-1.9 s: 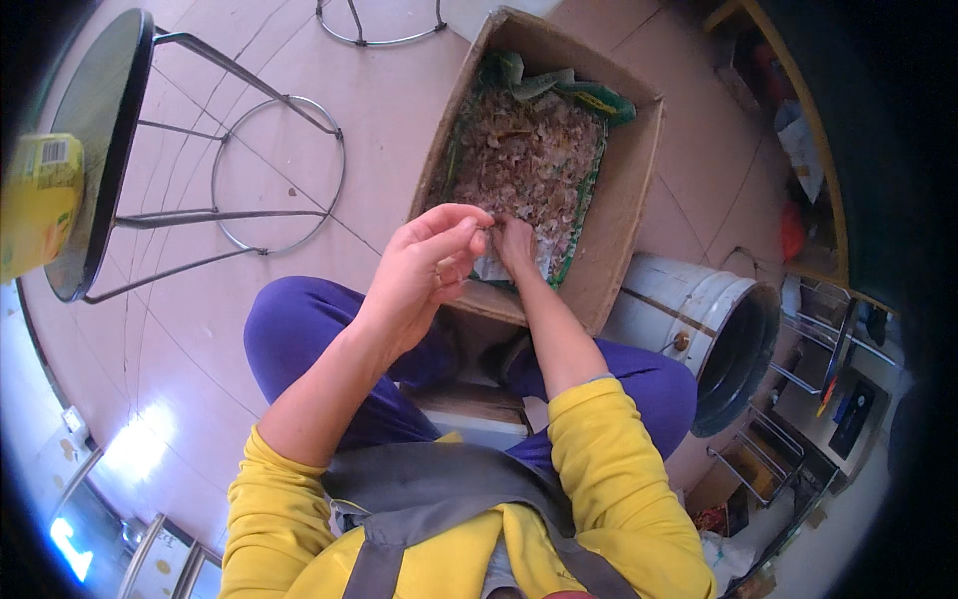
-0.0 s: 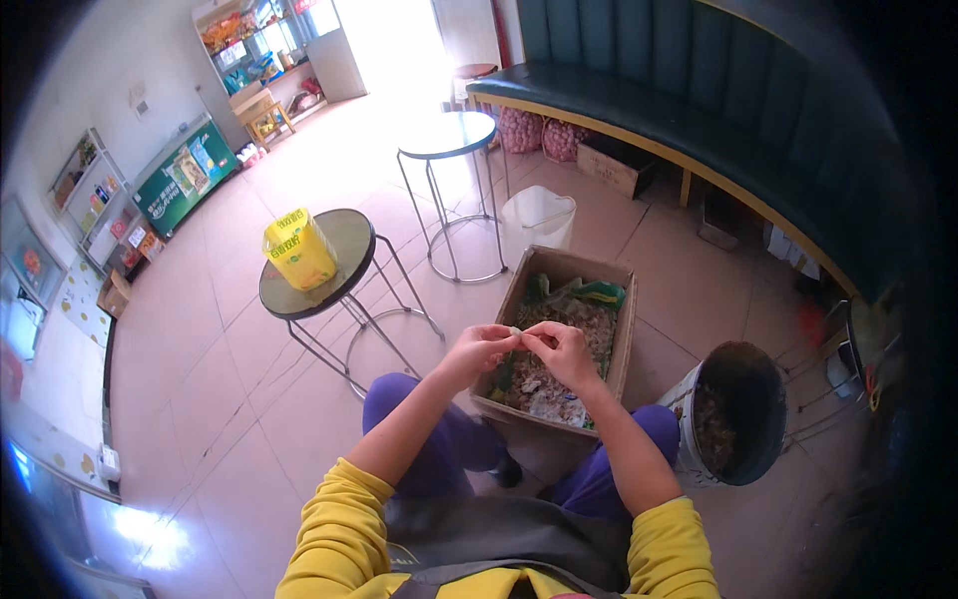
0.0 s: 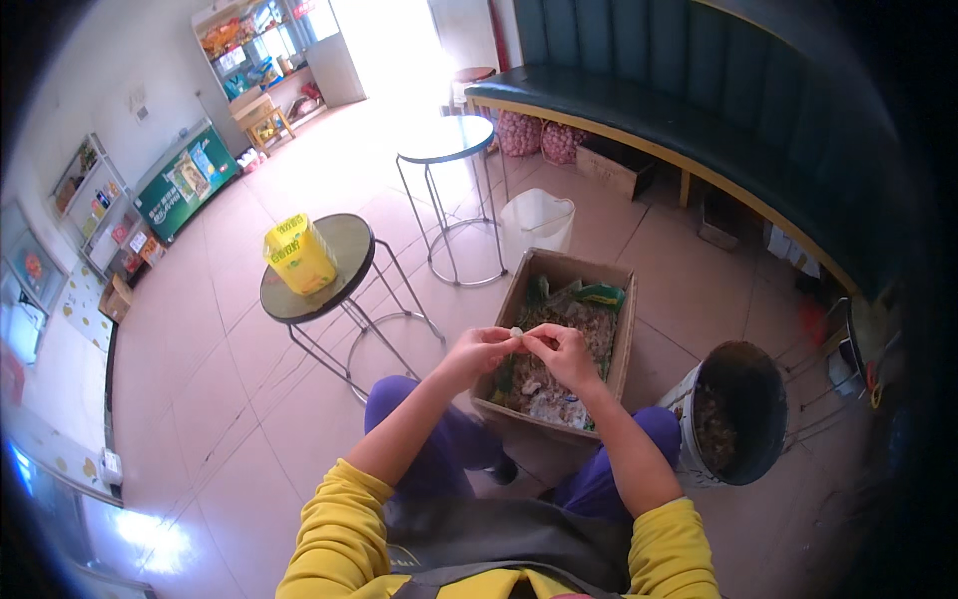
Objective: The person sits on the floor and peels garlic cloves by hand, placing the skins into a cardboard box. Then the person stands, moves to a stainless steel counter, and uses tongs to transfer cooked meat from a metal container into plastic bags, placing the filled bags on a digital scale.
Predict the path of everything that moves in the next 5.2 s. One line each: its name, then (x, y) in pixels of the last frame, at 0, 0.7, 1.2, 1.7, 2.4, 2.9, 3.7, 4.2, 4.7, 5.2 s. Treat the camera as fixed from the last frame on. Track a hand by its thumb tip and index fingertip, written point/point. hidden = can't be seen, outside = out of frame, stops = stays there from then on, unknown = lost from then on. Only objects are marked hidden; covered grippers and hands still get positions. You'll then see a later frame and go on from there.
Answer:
small garlic clove: (516, 332) (520, 324) (522, 322) (532, 330) (550, 331) hidden hidden hidden hidden hidden
left hand: (519, 339)/(519, 339) (517, 325)/(517, 324) (519, 322)/(520, 322) (531, 334)/(536, 334) (530, 307)/(537, 310) (287, 186)/(303, 184) (493, 336)/(490, 331) (493, 377)/(484, 372) stops
right hand: (527, 339)/(526, 337) (523, 327)/(522, 326) (524, 318)/(521, 327) (538, 328)/(536, 330) (558, 338)/(556, 335) (550, 353)/(551, 360) (562, 351)/(561, 355) (547, 392)/(549, 391) (544, 407)/(541, 406) (535, 418)/(537, 417)

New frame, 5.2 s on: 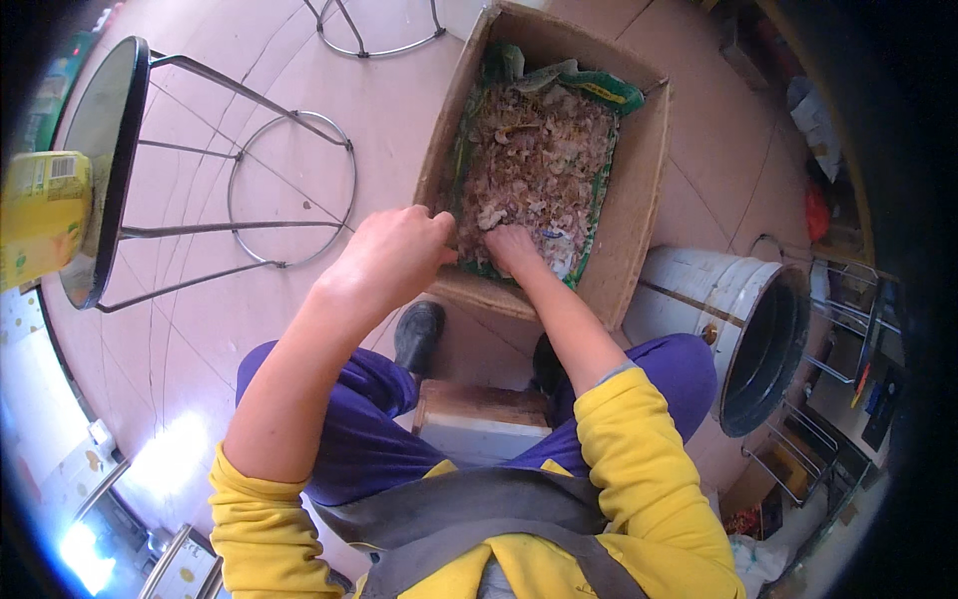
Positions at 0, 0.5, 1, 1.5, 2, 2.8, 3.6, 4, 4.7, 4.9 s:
white garlic clove: hidden (549, 222) (578, 247) (557, 249) (550, 248) (560, 251) (552, 267) (555, 270) (558, 281) (558, 279)
left hand: (444, 256)/(428, 242) (555, 250)/(545, 211) (579, 266)/(586, 238) (555, 262)/(558, 232) (547, 253)/(556, 233) (554, 255)/(556, 237) (547, 270)/(546, 255) (550, 278)/(547, 260) (556, 295)/(551, 276) (557, 290)/(554, 269)
right hand: (495, 252)/(497, 248) (562, 195)/(560, 206) (613, 239)/(603, 241) (582, 262)/(587, 252) (577, 269)/(579, 249) (581, 272)/(589, 266) (572, 280)/(586, 278) stops

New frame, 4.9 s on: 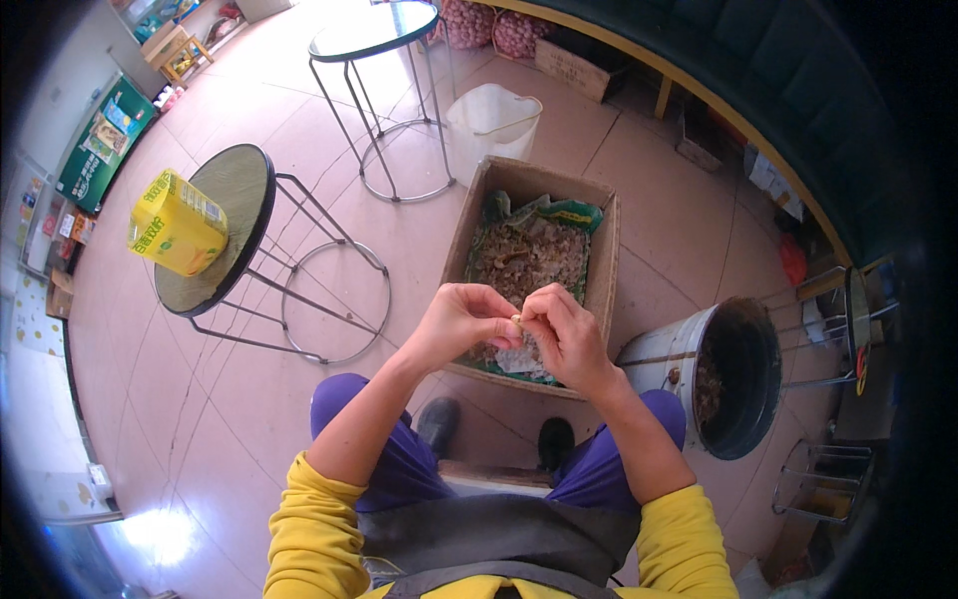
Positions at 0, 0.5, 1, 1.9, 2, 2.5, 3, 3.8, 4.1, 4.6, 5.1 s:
white garlic clove: (516, 317) (519, 306) (517, 300) (522, 307) (525, 312) (523, 297) (515, 303) (516, 297) (516, 298) (525, 307) (535, 285)
left hand: (518, 325)/(517, 317) (517, 317)/(517, 304) (517, 310)/(515, 298) (517, 314)/(516, 303) (518, 315)/(516, 303) (516, 303)/(516, 294) (509, 306)/(509, 295) (503, 301)/(510, 287) (503, 298)/(511, 290) (508, 300)/(516, 296) (510, 301)/(519, 293)
right hand: (526, 316)/(532, 314) (529, 308)/(530, 309) (530, 302)/(523, 300) (534, 314)/(536, 308) (534, 315)/(535, 310) (533, 304)/(533, 301) (527, 309)/(523, 307) (530, 302)/(521, 298) (529, 303)/(519, 300) (531, 294)/(518, 298) (534, 289)/(531, 297)

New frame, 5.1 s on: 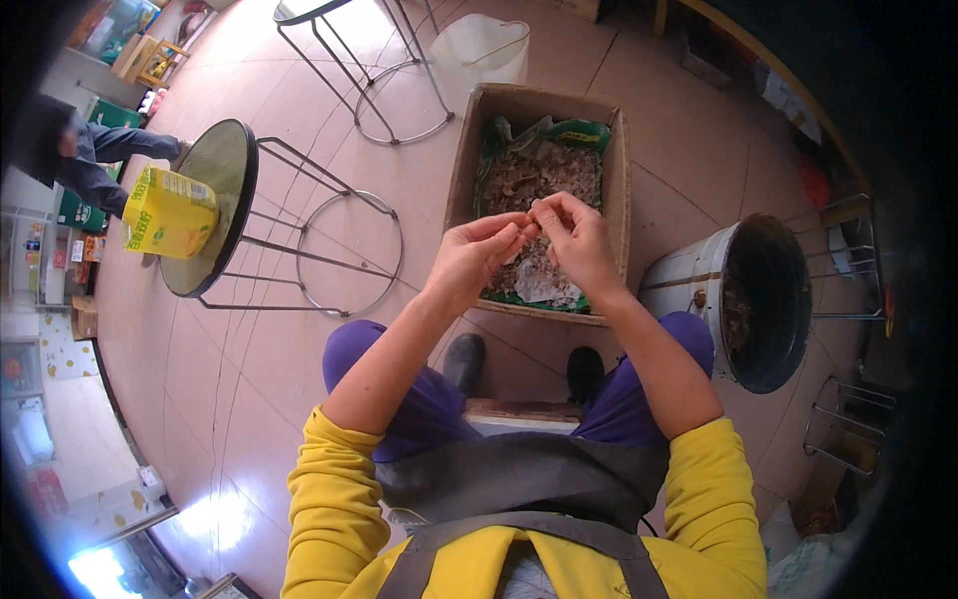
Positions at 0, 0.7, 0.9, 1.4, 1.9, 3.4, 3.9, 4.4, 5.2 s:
small brownish garlic piece: (527, 228) (211, 233) (210, 251) (208, 250) (208, 250) hidden hidden hidden hidden
cardboard box of garlic skins: (539, 202) (539, 202) (539, 202) (527, 198) (498, 184) (56, 236) hidden hidden hidden
left hand: (512, 224)/(522, 215) (222, 239)/(210, 238) (216, 254)/(207, 255) (495, 332)/(492, 324) (497, 313)/(497, 306) (134, 547)/(143, 537) (157, 552)/(167, 546) (168, 546)/(179, 546) (168, 557)/(174, 557)
right hand: (537, 208)/(535, 218) (573, 185)/(573, 186) (602, 170)/(601, 168) (363, 207)/(360, 198) (335, 217)/(341, 230) (141, 464)/(157, 441) (109, 505)/(118, 511) (86, 485)/(94, 492) (125, 533)/(128, 540)

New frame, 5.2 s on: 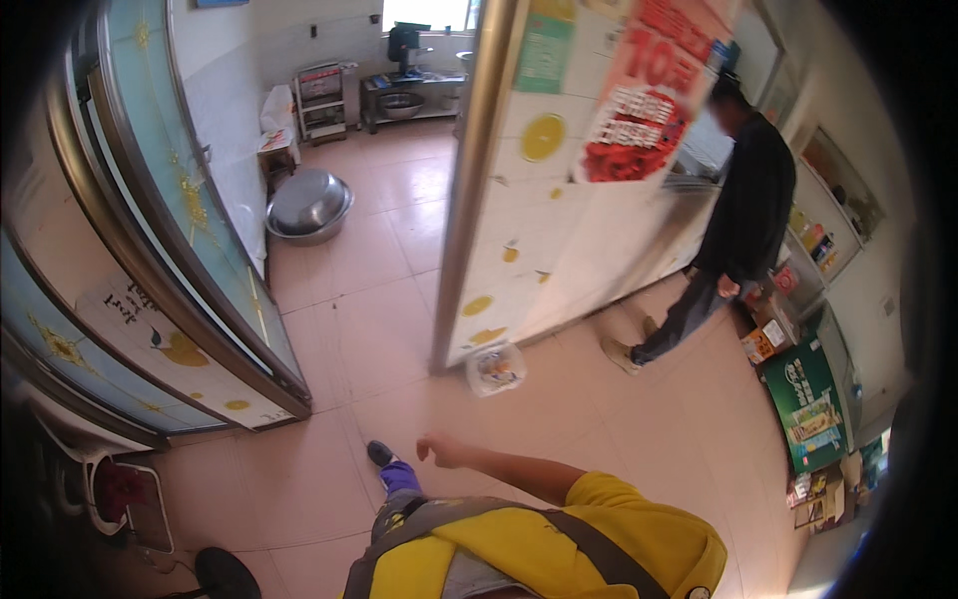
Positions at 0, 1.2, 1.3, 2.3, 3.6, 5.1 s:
left hand: (362, 557)/(360, 559) (288, 288)/(288, 291) (289, 283)/(289, 286) (412, 155)/(412, 158) (517, 144)/(517, 148) (540, 151)/(539, 154)
right hand: (440, 459)/(424, 458) (313, 95)/(316, 91) (319, 84)/(322, 81) (448, 62)/(450, 60) (550, 117)/(549, 121) (648, 195)/(652, 198)

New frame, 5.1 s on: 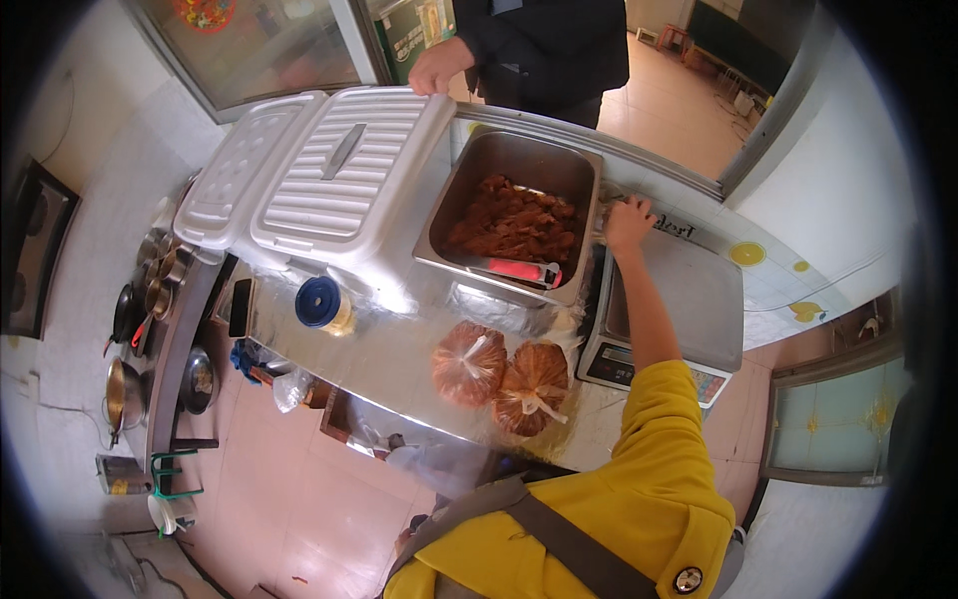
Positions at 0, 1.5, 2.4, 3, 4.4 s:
blue cloth: (245, 358) (245, 358) (245, 358) (219, 370) (297, 414)
left hand: (419, 531)/(414, 528) (418, 518)/(418, 518) (262, 381)/(250, 388) (227, 390)/(235, 390) (293, 385)/(310, 370)
right hand: (614, 216)/(615, 209) (462, 495)/(457, 486) (636, 294)/(641, 273) (372, 442)/(375, 415) (270, 463)/(282, 431)

